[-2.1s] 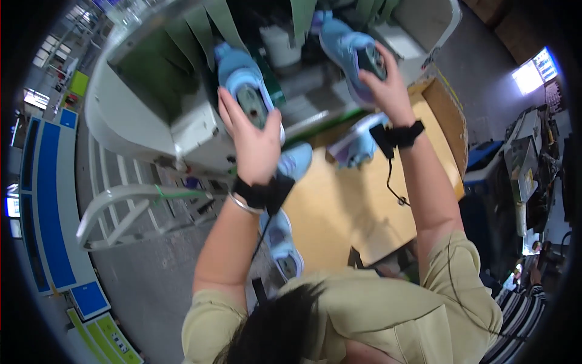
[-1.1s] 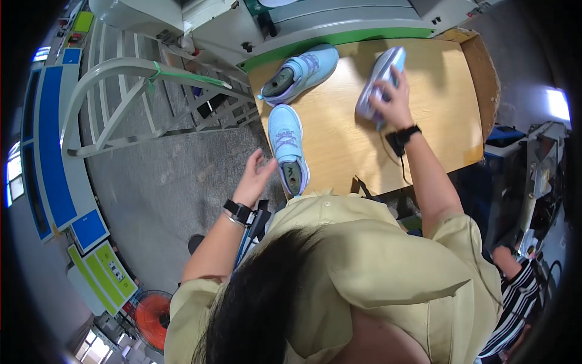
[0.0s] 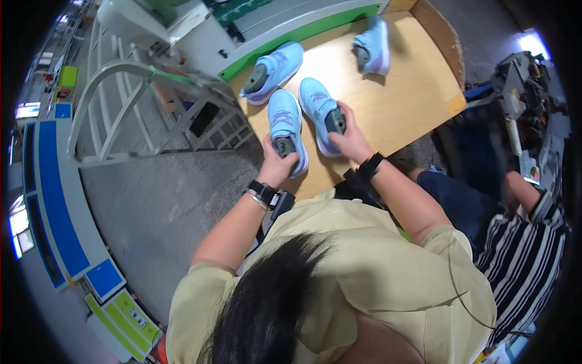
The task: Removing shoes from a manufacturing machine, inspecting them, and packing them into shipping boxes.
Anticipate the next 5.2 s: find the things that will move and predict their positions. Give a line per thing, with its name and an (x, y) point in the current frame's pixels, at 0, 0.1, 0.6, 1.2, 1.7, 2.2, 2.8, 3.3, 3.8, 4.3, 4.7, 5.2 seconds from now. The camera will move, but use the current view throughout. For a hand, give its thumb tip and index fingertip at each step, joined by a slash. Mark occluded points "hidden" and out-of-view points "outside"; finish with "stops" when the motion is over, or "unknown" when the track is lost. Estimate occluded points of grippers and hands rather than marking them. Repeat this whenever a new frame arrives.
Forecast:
light blue sneaker: (286, 130) (305, 122) (300, 114) outside outside outside stops
light blue sneaker: (321, 114) (332, 112) (344, 115) outside outside outside stops
light blue sneaker: (273, 73) (273, 73) (273, 73) (273, 73) (273, 73) (279, 70) (295, 92) (308, 88) (265, 118) (262, 97) (261, 44) (241, 6)
light blue sneaker: (374, 47) (374, 47) (374, 47) (374, 47) (374, 47) (373, 32) (328, 69) (305, 88) stops
light blue sneaker: hidden hidden hidden hidden hidden (456, 54) (456, 54) (427, 76) (331, 67) (359, 80) (373, 110) (361, 108)
left hand: (299, 155)/(274, 135) (323, 153)/(286, 128) (289, 129)/(287, 109) (255, 8)/outside outside (270, 70)/(260, 51) (316, 117)/(290, 90) (316, 110)/(306, 90) (290, 129)/(253, 114) (275, 114)/(251, 93) (270, 61)/(249, 33) (250, 3)/outside
right hand: (328, 136)/(337, 103) (333, 142)/(344, 110) (352, 141)/(357, 111) (372, 17)/(380, 0) outside (347, 64)/(360, 36) (335, 92)/(351, 65) (413, 82)/(428, 72) (329, 90)/(345, 62) (328, 107)/(343, 79) (359, 143)/(369, 117) (358, 144)/(367, 118)

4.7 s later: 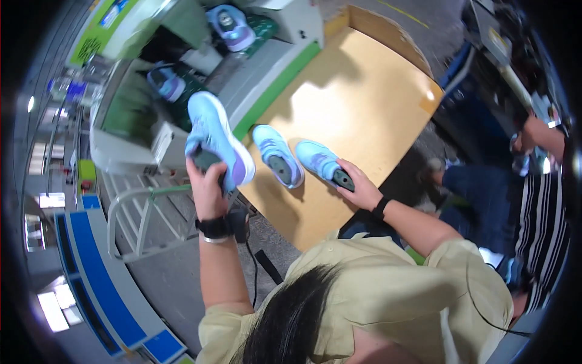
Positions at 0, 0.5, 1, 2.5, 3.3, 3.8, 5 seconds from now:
light blue sneaker: (218, 141) (192, 107) (178, 102) (164, 91) (164, 91) (164, 91) hidden
light blue sneaker: (325, 164) (317, 164) (298, 123) (234, 29) (228, 30) stops
light blue sneaker: hidden (333, 44) (333, 44) (333, 44) (333, 44) (336, 46) (259, 166)
light blue sneaker: hidden hidden hidden hidden (351, 52) (382, 81) (280, 148)
left hand: (222, 164)/(201, 143) (193, 111)/(165, 112) (186, 103)/(154, 102) (261, 205)/(260, 194) (257, 205)/(255, 196) (327, 65)/(317, 44) (243, 218)/(240, 213)
right hand: (340, 187)/(338, 161) (340, 188)/(338, 161) (331, 142)/(334, 113) (256, 39)/(255, 11) (318, 73)/(327, 51) (369, 81)/(398, 78) (374, 206)/(376, 203)

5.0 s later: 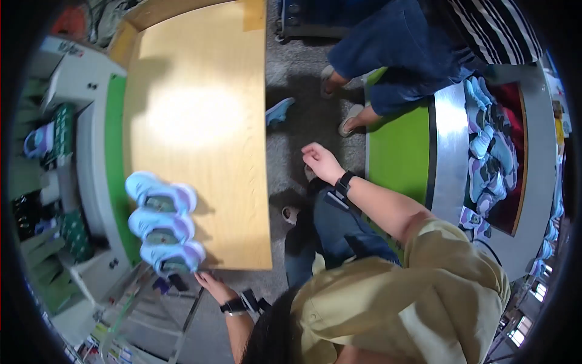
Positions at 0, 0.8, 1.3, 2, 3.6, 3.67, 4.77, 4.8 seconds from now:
light blue sneaker: (161, 193) (161, 193) (161, 193) (150, 194) (125, 212) stops
light blue sneaker: (279, 111) (276, 120) (340, 168) (167, 325) hidden hidden hidden hidden
light blue sneaker: hidden hidden (129, 109) (129, 109) (132, 153) (91, 160) hidden hidden
left hand: (197, 276)/(195, 269) (210, 249)/(203, 246) (224, 266)/(202, 264) (200, 347)/(164, 317) (76, 229)/(66, 237) (109, 244)/(86, 239) (214, 292)/(204, 282) (207, 285)/(196, 275)
right hand: (301, 160)/(300, 156) (294, 125)/(291, 117) (355, 156)/(360, 147) (177, 209)/(159, 179) (167, 167)/(156, 115) (125, 163)/(110, 113) (183, 46)/(216, 14) (181, 45)/(209, 16)

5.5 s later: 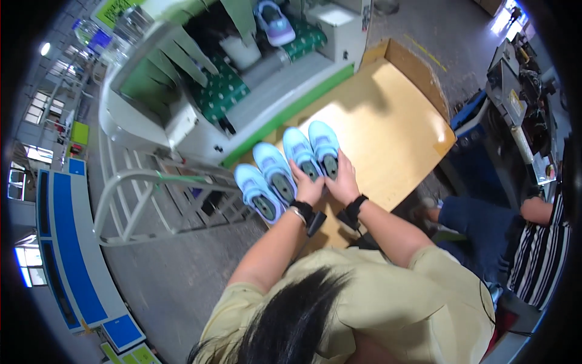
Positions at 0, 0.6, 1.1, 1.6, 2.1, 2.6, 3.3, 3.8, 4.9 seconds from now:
light blue sneaker: (301, 155) (310, 168) stops
light blue sneaker: (325, 148) (334, 172) stops
light blue sneaker: hidden hidden outside outside outside outside (384, 345) (349, 303) (339, 294)
left hand: (322, 178)/(288, 161) (302, 215)/(303, 192) (323, 261)/(341, 247) (329, 289)/(343, 277) (292, 251)/(288, 232) (396, 335)/(394, 329) (387, 311)/(384, 309) (343, 271)/(348, 272) (328, 274)/(326, 250)
right hand: (326, 174)/(341, 149) (351, 223)/(358, 212) (346, 336)/(346, 336) (410, 351)/(396, 356) (404, 361)/outside (368, 362)/(385, 359) (396, 359)/(401, 360) (342, 318)/(362, 296) (369, 302)/(368, 279)

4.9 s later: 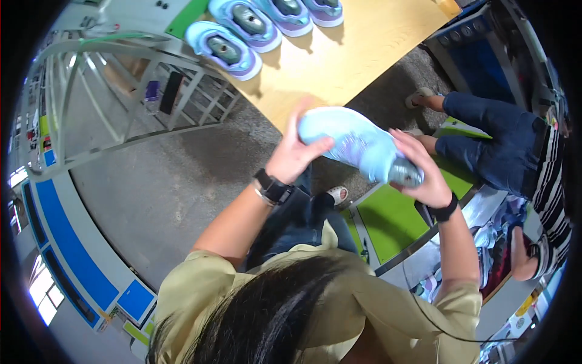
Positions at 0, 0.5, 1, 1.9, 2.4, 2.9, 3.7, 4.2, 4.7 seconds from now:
light blue sneaker: (359, 146) (303, 84) (313, 78) (288, 109) (282, 108) (389, 59) (418, 5) outside hidden
left hand: (330, 136)/(319, 104) (300, 109)/(272, 92) (299, 97)/(273, 76) (284, 94)/(261, 78) (246, 90)/(256, 85) outside outside outside unknown
right hand: (395, 182)/(390, 140) (314, 106)/(349, 56) (326, 100)/(338, 63) (303, 95)/(312, 84) (314, 96)/(320, 74) (387, 110)/(402, 76) (407, 41)/(430, 26) (428, 12)/(438, 5) unknown

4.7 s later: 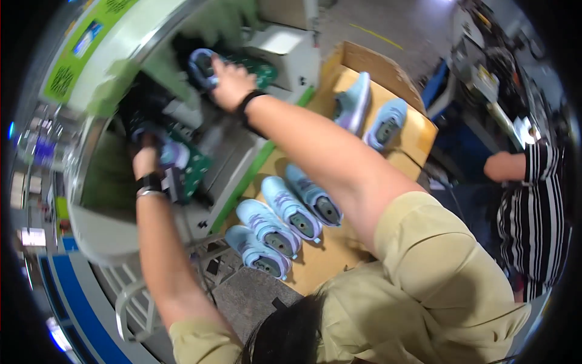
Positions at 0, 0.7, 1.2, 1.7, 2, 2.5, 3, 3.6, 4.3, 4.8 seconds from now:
light blue sneaker: (314, 196) (314, 196) (314, 196) (314, 196) (314, 196) (314, 196) (314, 196) (321, 187) (248, 85) (236, 78)
light blue sneaker: (164, 146) (178, 133) (178, 133) (178, 133) hidden hidden hidden hidden hidden hidden
light blue sneaker: (376, 181) (376, 181) (238, 164) (181, 150) (178, 154) (160, 130) stops
light blue sneaker: (353, 103) (353, 103) (353, 103) (353, 103) (353, 103) (388, 102) (366, 192) (197, 188) (188, 175) (180, 164)
light blue sneaker: (386, 125) (399, 127) (374, 177) (306, 123) (217, 73) (200, 69) stops
left hand: (133, 153)/(134, 168) (381, 162)/(359, 135) (229, 180)/(231, 175) (187, 164)/(165, 159) (176, 154)/(172, 156) (245, 214)/(227, 194) (373, 212)/(353, 190) (221, 201)/(182, 191) (209, 180)/(172, 182) (186, 168)/(162, 170)
right hand: (198, 99)/(199, 73) (388, 150)/(395, 132) (369, 205)/(388, 177) (339, 135)/(339, 100) (230, 88)/(231, 58) (378, 126)/(393, 101) (396, 230)/(397, 215) (334, 206)/(338, 177) (270, 100)/(267, 61) (254, 94)/(254, 53)

